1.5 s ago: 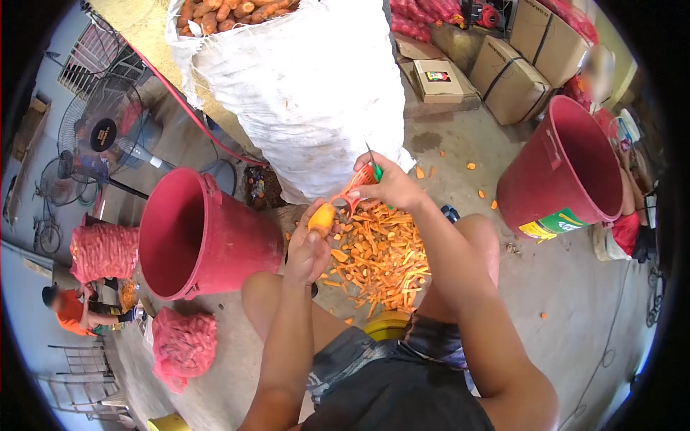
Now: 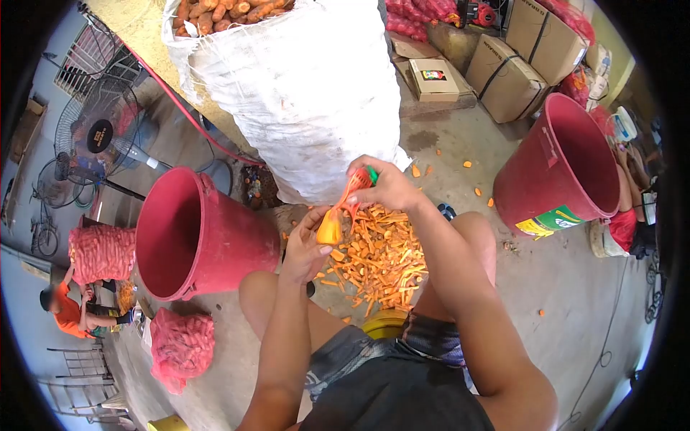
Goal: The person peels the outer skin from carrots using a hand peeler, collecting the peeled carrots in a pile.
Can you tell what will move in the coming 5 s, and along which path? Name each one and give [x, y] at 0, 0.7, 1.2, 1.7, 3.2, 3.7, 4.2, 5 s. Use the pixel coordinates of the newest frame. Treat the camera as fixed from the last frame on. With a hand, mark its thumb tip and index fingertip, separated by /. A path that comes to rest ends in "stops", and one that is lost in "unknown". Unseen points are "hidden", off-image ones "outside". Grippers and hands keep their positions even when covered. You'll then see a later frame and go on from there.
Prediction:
orange hand peeler: [354, 187] [353, 189] [341, 208] [329, 226] [341, 256] [242, 217] [339, 200] [366, 182]
green-handled knife: [372, 172] [372, 173] [365, 194] [350, 193] [342, 215] [335, 213] [374, 171] [374, 170]
short carrot: [330, 227] [319, 218] [322, 214] [314, 212] [329, 216] [177, 225] hidden hidden
left hand: [330, 248]/[328, 207] [315, 236]/[319, 202] [324, 226]/[323, 205] [307, 212]/[311, 193] [310, 210]/[325, 207] [170, 235]/[194, 202] [270, 206]/[291, 185] [213, 23]/[197, 20]
right hand: [353, 201]/[352, 177] [357, 188]/[358, 172] [376, 206]/[380, 194] [352, 202]/[359, 192] [321, 232]/[349, 220] [330, 215]/[347, 224] [357, 188]/[355, 180] [381, 175]/[374, 167]

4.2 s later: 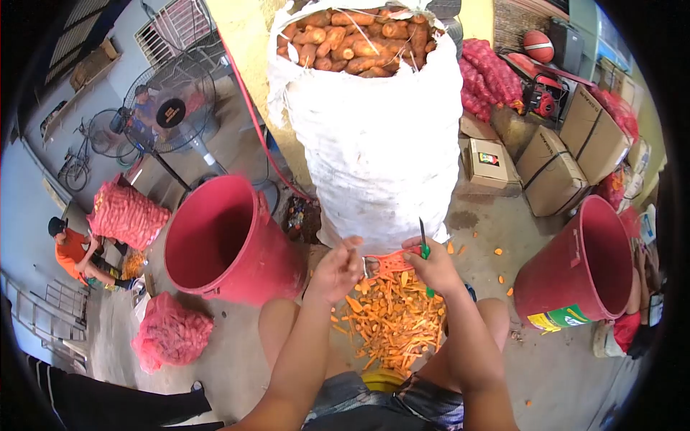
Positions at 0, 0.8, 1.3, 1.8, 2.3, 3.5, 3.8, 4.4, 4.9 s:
orange hand peeler: [389, 263] [413, 252] [406, 259] [375, 284] [398, 298] [385, 274] [400, 260] [389, 272] [390, 269]
green-handled knife: [424, 246] [422, 243] [419, 249] [384, 271] [399, 280] [405, 262] [420, 251] [410, 259] [412, 258]
stubby carrot: hidden hidden [304, 147] [363, 268] [360, 269] [367, 282] [371, 291] [370, 284] [367, 278]
left hand: [332, 251]/[354, 238] [317, 60]/[303, 50] [289, 132]/[305, 129] [375, 272]/[360, 266] [360, 263]/[363, 256] [375, 304]/[368, 269] [376, 313]/[370, 273] [378, 310]/[368, 270] [372, 299]/[367, 266]
right hand: [406, 257]/[406, 249] [427, 249]/[422, 241] [421, 255]/[415, 246] [385, 276]/[384, 267] [402, 292]/[395, 282] [382, 283]/[386, 263] [395, 266]/[401, 249] [388, 280]/[392, 260] [386, 281]/[391, 259]

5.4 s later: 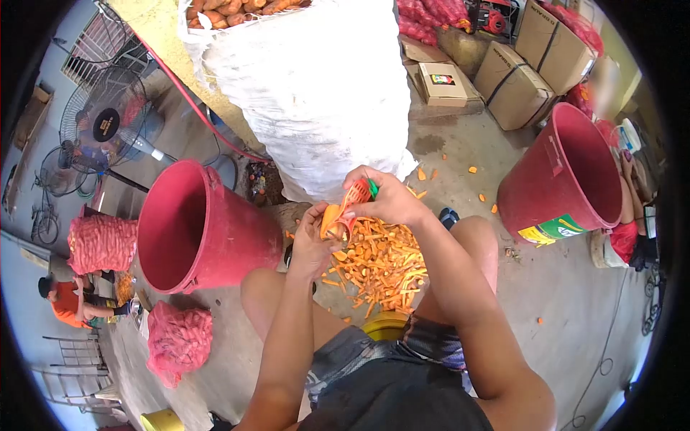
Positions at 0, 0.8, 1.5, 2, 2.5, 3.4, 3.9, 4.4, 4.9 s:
orange hand peeler: [353, 203] [364, 185] [354, 205] [358, 192] [358, 200] [368, 181] [357, 191] [358, 229] [355, 228]
green-handled knife: [373, 187] [387, 170] [373, 189] [378, 177] [379, 184] [391, 167] [380, 177] [357, 211] [354, 209]
left hand: [342, 238]/[326, 205] [336, 245]/[328, 205] [341, 247]/[334, 207] [326, 239]/[325, 201] [340, 245]/[330, 207] [331, 248]/[330, 209] [295, 232]/[328, 202] [342, 227]/[332, 215] [321, 215]/[320, 205]
right hand: [351, 212]/[350, 187] [363, 193]/[367, 172] [351, 218]/[351, 192] [355, 201]/[359, 180] [355, 207]/[358, 184] [369, 186]/[374, 169] [362, 192]/[366, 175] [364, 219]/[363, 209] [366, 217]/[364, 207]

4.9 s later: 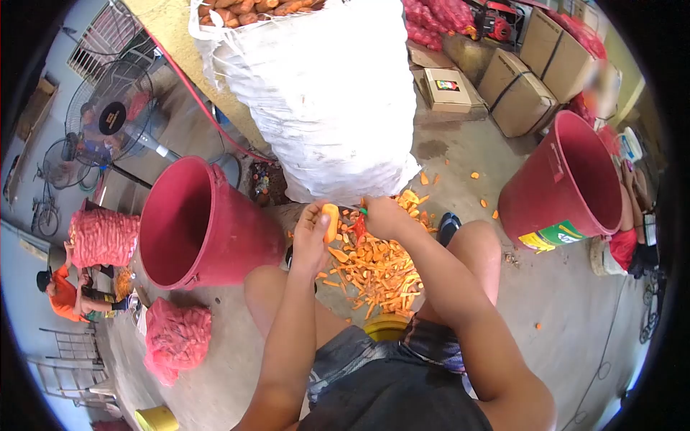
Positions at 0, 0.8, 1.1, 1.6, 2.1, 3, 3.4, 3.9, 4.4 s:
orange hand peeler: [359, 228] [364, 228] [379, 210] [387, 205] [384, 195] [351, 214] [359, 223] [351, 218] [363, 197]
green-handled knife: [359, 210] [365, 211] [375, 192] [384, 190] [382, 183] [362, 200] [371, 202] [367, 199] [382, 181]
stubby carrot: [330, 222] [331, 220] [203, 214] hidden hidden hidden hidden hidden hidden
long carrot: hidden hidden hidden hidden outside [338, 205] [315, 212] [336, 216] [331, 227]
left hand: [327, 214]/[326, 204] [316, 208]/[325, 210] [183, 226]/[200, 202] [244, 12]/[243, 8] [235, 2]/outside [339, 209]/[337, 204] [306, 202]/[312, 189] [327, 210]/[333, 196] [325, 216]/[334, 206]
right hand: [370, 218]/[368, 208] [373, 219]/[370, 208] [390, 198]/[379, 190] [395, 194]/[382, 190] [393, 184]/[379, 182] [361, 204]/[358, 195] [369, 221]/[362, 209] [353, 225]/[356, 202] [364, 203]/[373, 183]

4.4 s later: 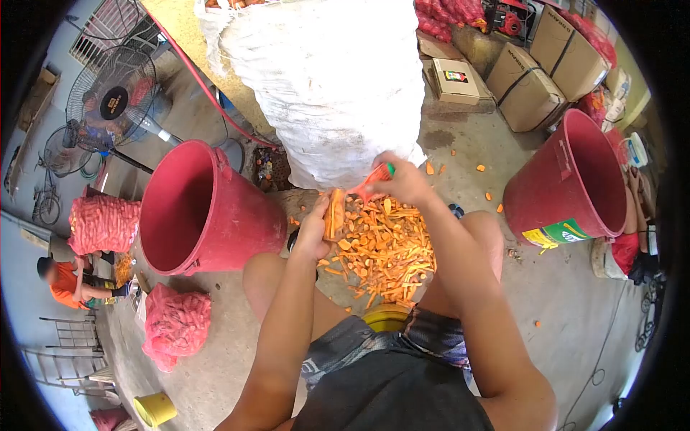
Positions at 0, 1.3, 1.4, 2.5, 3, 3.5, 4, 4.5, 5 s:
orange hand peeler: [370, 183] [357, 209] [365, 192] [373, 183] [370, 188] [367, 195] [362, 204] [354, 219] [369, 184]
green-handled knife: [389, 168] [371, 194] [381, 178] [391, 167] [388, 176] [383, 182] [376, 189] [368, 201] [389, 172]
long carrot: [335, 213] [339, 217] [341, 221] [341, 224] [341, 224] [344, 225] [342, 224] stops
left hand: [330, 202]/[339, 192] [332, 198]/[336, 186] [334, 200]/[340, 189] [340, 203]/[350, 196] [336, 202]/[347, 197] [339, 202]/[351, 203] [338, 199]/[353, 203] [330, 198]/[346, 203] [328, 201]/[343, 205]
right hand: [371, 190]/[380, 170] [360, 211]/[363, 187] [365, 199]/[371, 175] [373, 191]/[380, 169] [367, 201]/[373, 176] [366, 207]/[370, 182] [363, 218]/[364, 190] [356, 226]/[351, 197] [367, 190]/[376, 173]

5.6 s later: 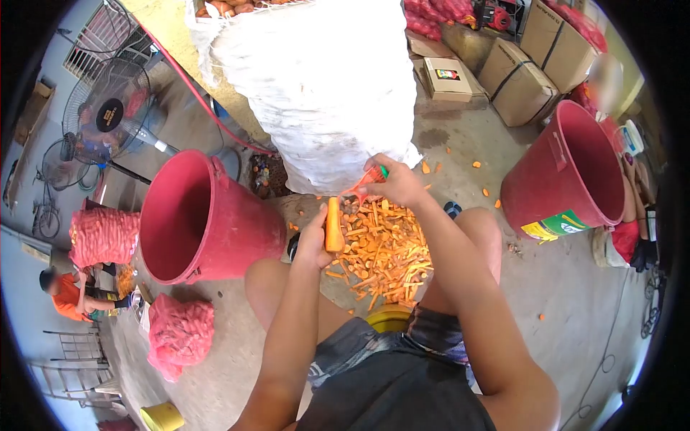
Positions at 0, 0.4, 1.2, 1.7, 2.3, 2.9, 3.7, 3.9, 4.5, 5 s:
orange hand peeler: [363, 184] [352, 214] [343, 248] [356, 243] [352, 245] [349, 246] [331, 169] [379, 150] [385, 146] [368, 174]
green-handled knife: [383, 171] [362, 196] [366, 189] [348, 198] [342, 228] [345, 213] [384, 164] [419, 144] [398, 135] [378, 161]
long carrot: [334, 224] [337, 222] [325, 212] [331, 214] [325, 207] [335, 208] hidden hidden hidden hidden
left hand: [324, 204]/[339, 208] [331, 199]/[348, 201] [316, 199]/[321, 182] [300, 188]/[329, 179] [293, 193]/[322, 180] [313, 197]/[325, 193] [238, 157]/[261, 128] [340, 111]/[342, 103] outside [229, 85]/[239, 83]
right hand: [366, 190]/[372, 170] [353, 221]/[349, 195] [365, 201]/[376, 195] [341, 245]/[355, 208] [329, 242]/[350, 230] [328, 228]/[354, 212] [359, 166]/[356, 153] [393, 145]/[394, 135] [399, 141]/[397, 132] [380, 168]/[376, 159]

